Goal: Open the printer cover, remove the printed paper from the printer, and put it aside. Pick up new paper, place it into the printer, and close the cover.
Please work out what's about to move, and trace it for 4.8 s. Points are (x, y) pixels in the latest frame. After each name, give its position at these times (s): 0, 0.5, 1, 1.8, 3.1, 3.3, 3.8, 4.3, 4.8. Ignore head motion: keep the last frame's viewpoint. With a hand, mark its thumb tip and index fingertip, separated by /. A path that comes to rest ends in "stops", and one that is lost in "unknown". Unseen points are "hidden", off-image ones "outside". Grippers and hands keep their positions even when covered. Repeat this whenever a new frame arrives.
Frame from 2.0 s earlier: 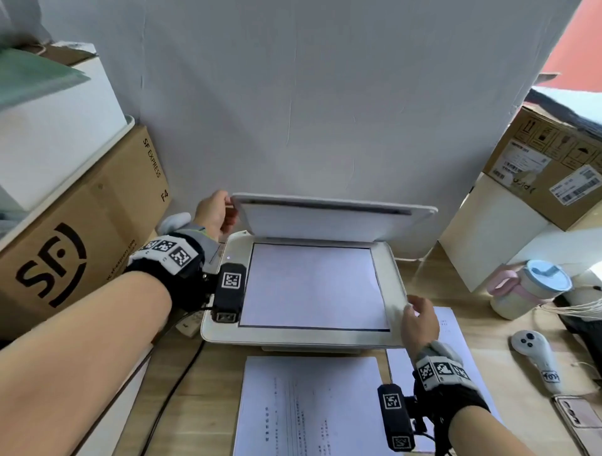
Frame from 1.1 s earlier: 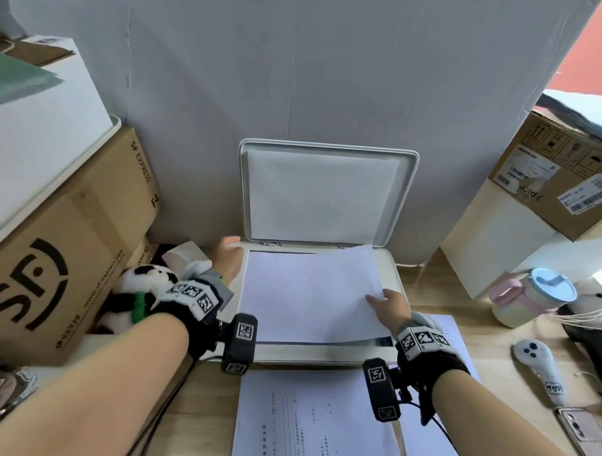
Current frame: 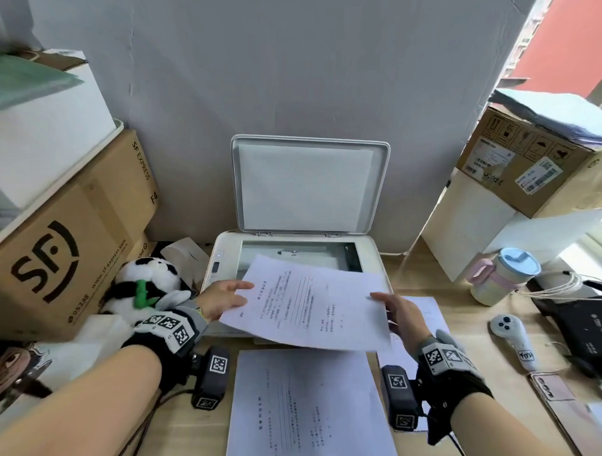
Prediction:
printed form sheet: (310, 304) (326, 322) (450, 295) (441, 356) (375, 302) stops
printed form sheet with ruled lines: (309, 409) (309, 409) (309, 409) (309, 409) (311, 409) (311, 412) (336, 345) (328, 244) (297, 283)
left hand: (244, 303)/(252, 288) (258, 303)/(259, 293) (306, 325)/(313, 344) (269, 370)/(275, 375) (234, 386)/(235, 391) (237, 387)/(237, 387) (267, 334)/(263, 342) (222, 223)/(238, 238) (238, 287)/(234, 279)
right hand: (381, 299)/(369, 296) (388, 344)/(400, 352) (461, 362)/(462, 363) (437, 417)/(431, 427) (366, 378)/(366, 375) (372, 381)/(365, 378) (409, 320)/(404, 321) (401, 246)/(383, 249) (362, 292)/(354, 285)

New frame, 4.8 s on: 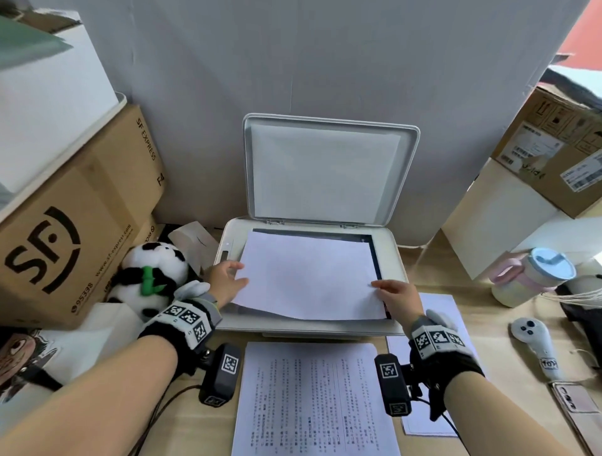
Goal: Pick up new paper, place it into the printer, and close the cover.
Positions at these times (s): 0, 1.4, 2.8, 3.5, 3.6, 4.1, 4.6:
white HP printer cover: (327, 172) (327, 172) (323, 248) (319, 271) stops
printed form sheet with ruled lines: (309, 276) (312, 273) (315, 302) stops
left hand: (247, 280)/(243, 270) (273, 288)/(264, 265) (227, 226)/(237, 237) (219, 271)/(219, 282) (219, 271)/(219, 283) (205, 280)/(212, 291) (201, 307)/(205, 287)
right hand: (379, 291)/(370, 283) (358, 293)/(365, 274) (437, 259)/(419, 265) (415, 297)/(415, 299) (412, 298)/(411, 301) (419, 312)/(409, 302) (416, 316)/(411, 308)

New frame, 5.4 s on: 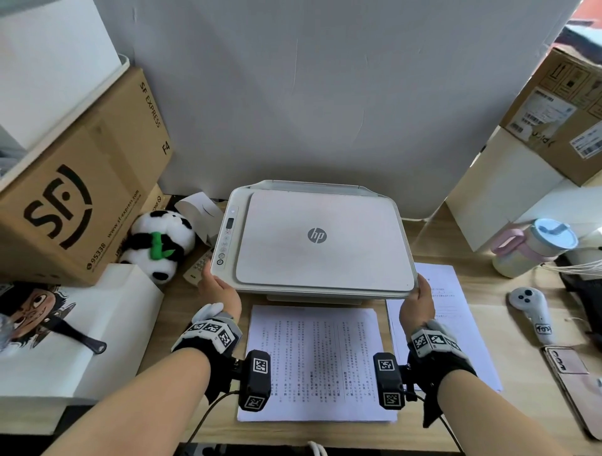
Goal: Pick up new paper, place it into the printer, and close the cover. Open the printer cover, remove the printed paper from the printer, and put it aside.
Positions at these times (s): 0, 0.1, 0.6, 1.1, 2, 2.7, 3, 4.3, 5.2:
white HP printer cover: (322, 239) (322, 239) (322, 239) (322, 239) (322, 239) (322, 238) (324, 226) (330, 138) (330, 138)
printed form sheet with ruled lines: (317, 269) (317, 269) (317, 269) (317, 269) (317, 269) (317, 269) (317, 269) (316, 240) (337, 219)
left hand: (213, 278)/(207, 260) (213, 278)/(207, 259) (212, 277)/(207, 261) (213, 277)/(207, 261) (210, 277)/(207, 260) (241, 258)/(235, 263) (230, 218)/(231, 238) (244, 189)/(245, 183) (250, 195)/(263, 198)
right hand: (418, 282)/(413, 273) (418, 282)/(414, 273) (419, 282)/(414, 273) (419, 283)/(414, 273) (417, 282)/(414, 273) (417, 279)/(413, 272) (418, 282)/(416, 276) (365, 247)/(377, 239) (406, 237)/(405, 232)

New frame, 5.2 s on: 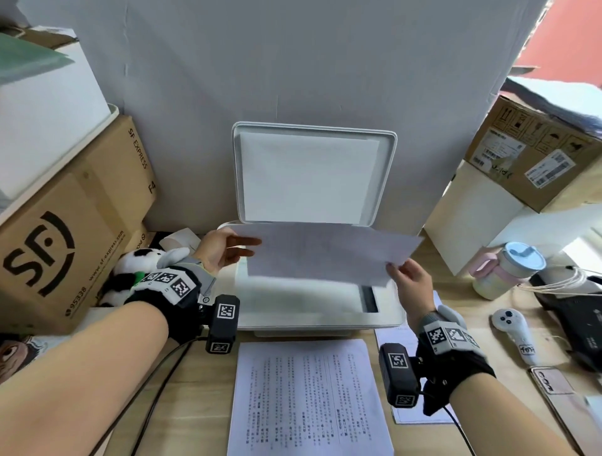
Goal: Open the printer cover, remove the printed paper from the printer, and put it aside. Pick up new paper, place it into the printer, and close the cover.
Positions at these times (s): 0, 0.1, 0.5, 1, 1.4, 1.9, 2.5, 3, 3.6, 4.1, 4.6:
printed form sheet with ruled lines: (322, 252) (322, 262) (320, 312) (353, 312) (454, 297) (451, 346) (440, 354) (417, 355) stops
left hand: (237, 233)/(249, 234) (244, 239)/(255, 243) (247, 305)/(250, 285) (272, 285)/(273, 276) (304, 303)/(303, 321) (273, 359)/(278, 368) (259, 365)/(262, 370) unknown
right hand: (388, 266)/(386, 262) (392, 280)/(388, 270) (397, 313)/(382, 304) (401, 339)/(411, 351) (444, 358)/(444, 363) (449, 381)/(447, 400) (433, 404)/(428, 412) (371, 374)/(368, 375) (368, 375)/(371, 374) (369, 374)/(372, 374) (375, 372)/(370, 366)

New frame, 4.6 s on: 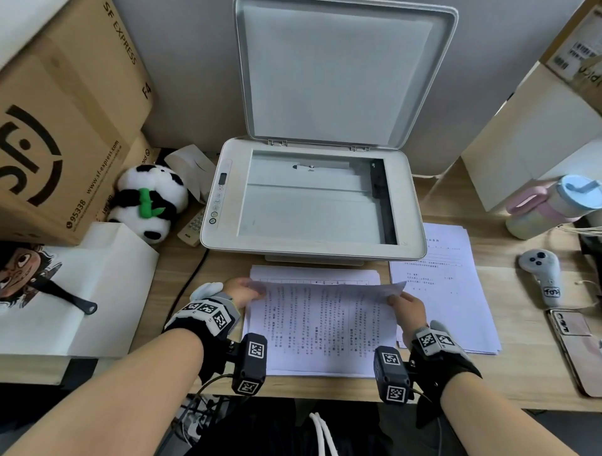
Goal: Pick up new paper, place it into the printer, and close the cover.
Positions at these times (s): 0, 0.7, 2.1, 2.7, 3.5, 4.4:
white HP printer cover: (339, 76) (339, 76) (339, 76) (339, 76) (338, 71) (328, 177)
sheet with dense text: (322, 324) (341, 183) (318, 200) stops
left hand: (260, 297)/(256, 292) (253, 133)/(257, 142) (271, 217)/(265, 196) (271, 215)/(267, 195) (252, 87)/(230, 66) (224, 164)/(236, 164)
right hand: (385, 303)/(380, 296) (437, 169)/(439, 169) (369, 227)/(374, 211) (371, 223)/(374, 208) (411, 203)/(410, 191) (446, 191)/(425, 204)

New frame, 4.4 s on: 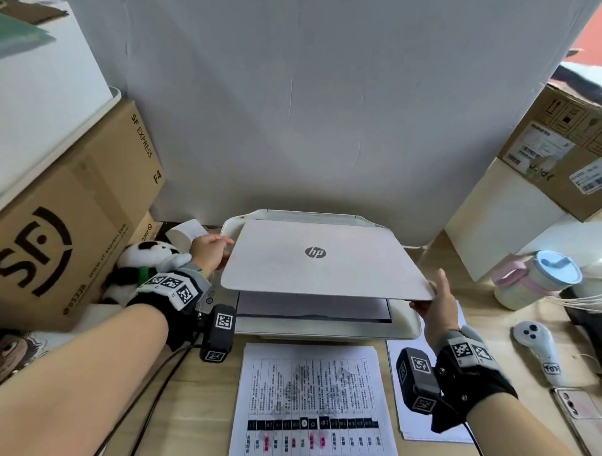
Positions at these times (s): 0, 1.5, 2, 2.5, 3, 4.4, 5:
white HP printer cover: (322, 256) (317, 272) stops
left hand: (224, 243)/(235, 243) (203, 286)/(212, 283) (206, 316)/(195, 296) stops
right hand: (433, 271)/(414, 282) (421, 320)/(415, 309) (418, 321)/(412, 314) stops

